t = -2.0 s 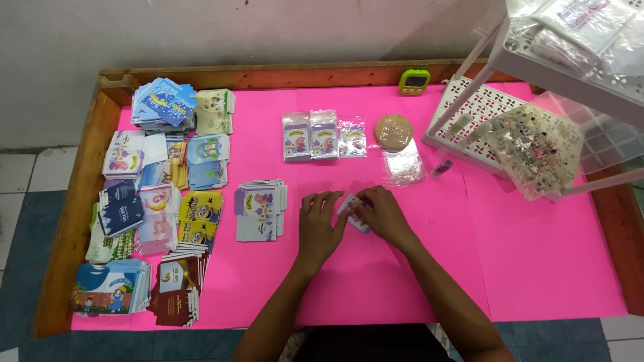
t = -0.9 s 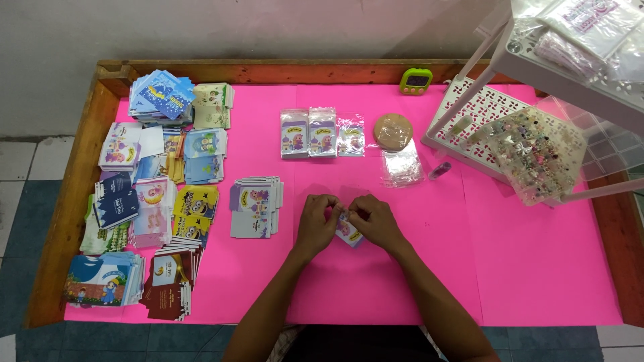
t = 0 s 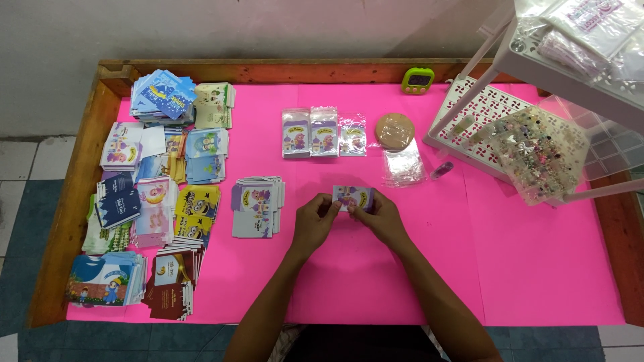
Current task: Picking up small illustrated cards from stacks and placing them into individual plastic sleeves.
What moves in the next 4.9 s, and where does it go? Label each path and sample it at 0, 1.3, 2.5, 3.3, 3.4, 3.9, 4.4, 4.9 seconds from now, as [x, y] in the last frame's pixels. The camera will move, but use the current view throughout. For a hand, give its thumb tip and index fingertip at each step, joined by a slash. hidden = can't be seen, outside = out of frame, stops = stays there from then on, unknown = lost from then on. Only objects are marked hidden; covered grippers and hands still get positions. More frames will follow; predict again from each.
folded purple illustrated card envelope: [353, 199] [350, 218] [343, 220] [331, 218] [332, 218] [343, 216] [341, 224] [336, 214]
right hand: [349, 211]/[355, 200] [359, 201]/[362, 181] [352, 212]/[348, 208] [355, 220]/[355, 222] [356, 215]/[354, 217] [353, 205]/[351, 204] [349, 212]/[345, 215] [348, 210]/[349, 211]

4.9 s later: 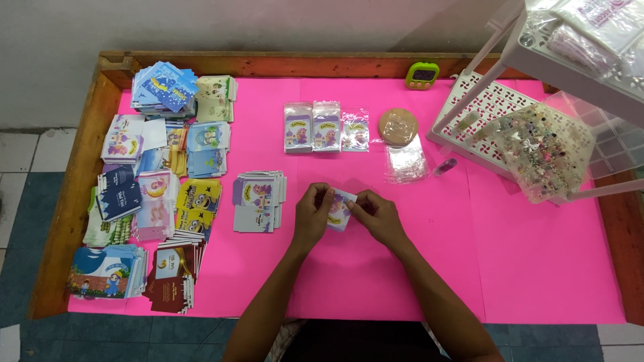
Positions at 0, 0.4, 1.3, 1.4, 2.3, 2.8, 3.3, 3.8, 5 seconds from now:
clear plastic sleeve: [395, 128] [395, 128] [395, 128] [395, 128] [393, 130] [397, 165] [309, 181] [304, 184] [329, 187]
left hand: [332, 191]/[334, 194] [346, 200]/[342, 194] [321, 185]/[319, 180] [330, 189]/[331, 183] [341, 199]/[340, 194] [344, 198]/[350, 198] [306, 180]/[312, 170] [317, 183]/[292, 170] [331, 185]/[316, 169]
right hand: [350, 205]/[351, 206] [352, 205]/[347, 206] [362, 203]/[364, 212] [368, 193]/[369, 200] [393, 141]/[396, 123] [382, 168]/[387, 168] [358, 201]/[356, 192] [337, 220]/[346, 192] [352, 200]/[347, 193]

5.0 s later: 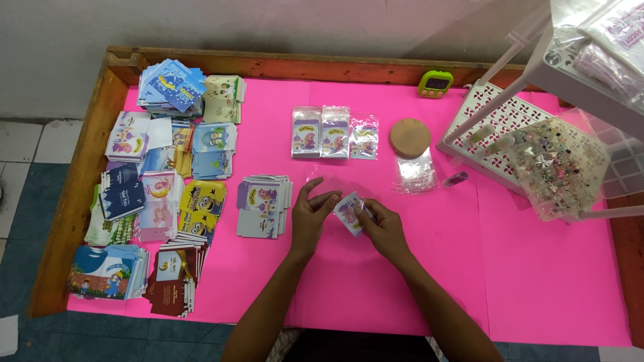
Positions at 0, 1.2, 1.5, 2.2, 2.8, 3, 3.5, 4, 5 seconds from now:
folded purple illustrated card envelope: [353, 214] [349, 200] [354, 197] [355, 197] [357, 194] [354, 196] [352, 196] stops
clear plastic sleeve: [335, 200] [345, 197] [349, 195] [358, 198] [362, 198] [360, 199] [357, 200] [356, 201] [352, 196]
left hand: [337, 196]/[322, 179] [345, 203]/[335, 180] [349, 202]/[342, 191] [345, 204]/[342, 205] [344, 204]/[343, 204] [339, 198]/[338, 197] [339, 198]/[339, 201] [337, 199]/[338, 198] [353, 214]/[343, 201]
right hand: [357, 211]/[352, 205] [361, 208]/[362, 190] [367, 205]/[368, 192] [362, 211]/[364, 203] [358, 207]/[365, 197] [356, 209]/[364, 196] [356, 207]/[364, 194] [358, 204]/[362, 199] [361, 204]/[359, 199]

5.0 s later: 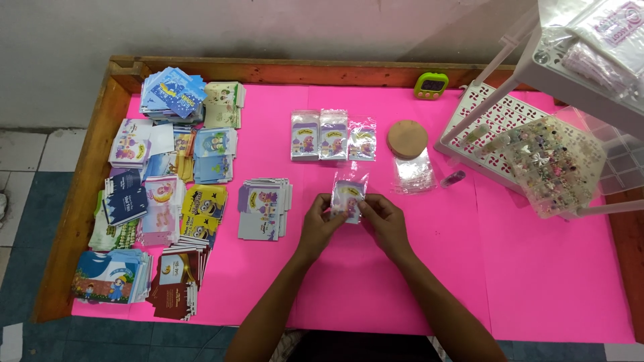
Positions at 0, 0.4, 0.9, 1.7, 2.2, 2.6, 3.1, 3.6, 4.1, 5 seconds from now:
folded purple illustrated card envelope: [348, 201] [345, 224] [337, 221] [348, 192] [352, 193] [338, 184] [348, 190] [346, 190] [350, 191] [341, 219]
clear plastic sleeve: [349, 196] [344, 222] [336, 219] [348, 190] [352, 190] [338, 182] [348, 187] [347, 188] [350, 189] [340, 215]
left hand: [351, 214]/[341, 202] [349, 209]/[348, 203] [339, 203]/[338, 201] [342, 202]/[338, 195] [345, 205]/[339, 194] [331, 198]/[324, 187] [342, 204]/[334, 191] [347, 207]/[333, 190] [338, 205]/[337, 200] [346, 206]/[343, 198]
right hand: [359, 205]/[357, 200] [352, 215]/[347, 212] [353, 220]/[350, 223] [355, 209]/[360, 197] [352, 213]/[363, 189] [368, 207]/[377, 182] [357, 208]/[364, 190] [355, 210]/[362, 191] [357, 206]/[364, 195] [353, 213]/[349, 209]

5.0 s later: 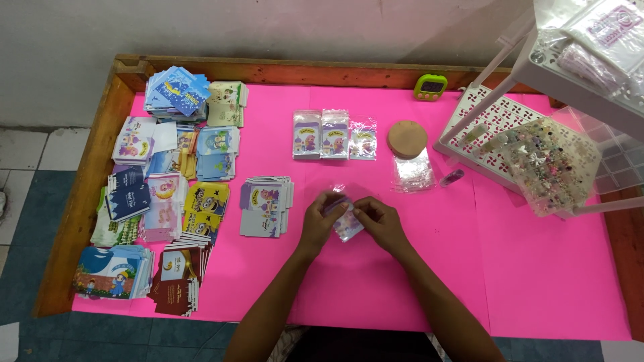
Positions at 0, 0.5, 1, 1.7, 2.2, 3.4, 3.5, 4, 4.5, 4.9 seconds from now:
folded purple illustrated card envelope: [343, 218] [336, 218] [345, 192] [372, 213] [370, 214] [363, 141] stops
clear plastic sleeve: [342, 214] [334, 213] [343, 188] [373, 210] [371, 211] [364, 136] [361, 139] stops
left hand: [349, 204]/[345, 197] [345, 202]/[343, 199] [349, 197]/[346, 207] [363, 224]/[355, 208] [362, 223]/[356, 212] [344, 206]/[338, 193] [343, 206]/[337, 192] [341, 206]/[336, 192] [304, 192]/[295, 186] [287, 197]/[272, 194]
right hand: [355, 212]/[351, 208] [352, 218]/[348, 219] [361, 206]/[357, 205] [364, 201]/[369, 199] [356, 209]/[363, 200] [369, 154]/[377, 150] [367, 154]/[373, 149] [368, 159]/[374, 155] [358, 187]/[360, 179] [351, 210]/[352, 203]

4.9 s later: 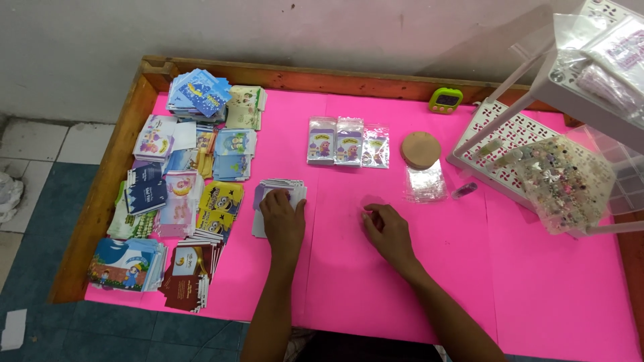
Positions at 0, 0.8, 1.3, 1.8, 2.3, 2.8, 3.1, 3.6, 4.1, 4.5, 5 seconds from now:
unfolded purple illustrated card with white back: [274, 212] [274, 212] [276, 210] [277, 210] [278, 209] [279, 214] [346, 218] [356, 242] [354, 201] [362, 217] [359, 217]
small purple glue stick: [464, 190] [464, 190] [464, 190] [464, 190] [464, 190] [464, 190] [464, 190] [464, 190] [464, 190] [465, 194] [407, 213]
left hand: [302, 199]/[288, 195] [298, 197]/[292, 196] [303, 197]/[295, 196] [293, 194]/[289, 195] [303, 196]/[294, 200] [304, 202]/[295, 204] [329, 202]/[329, 212] [362, 217]/[352, 223] [356, 211]/[350, 197] [359, 224]/[362, 214] [358, 225]/[359, 209]
right hand: [366, 215]/[367, 209] [366, 216]/[367, 210] [365, 215]/[367, 209] [367, 214]/[367, 210] [366, 215]/[366, 210] [366, 214]/[366, 210] [388, 203]/[378, 202] [365, 221]/[366, 215] [377, 210]/[385, 206] [444, 196]/[480, 191] [403, 218]/[414, 215]

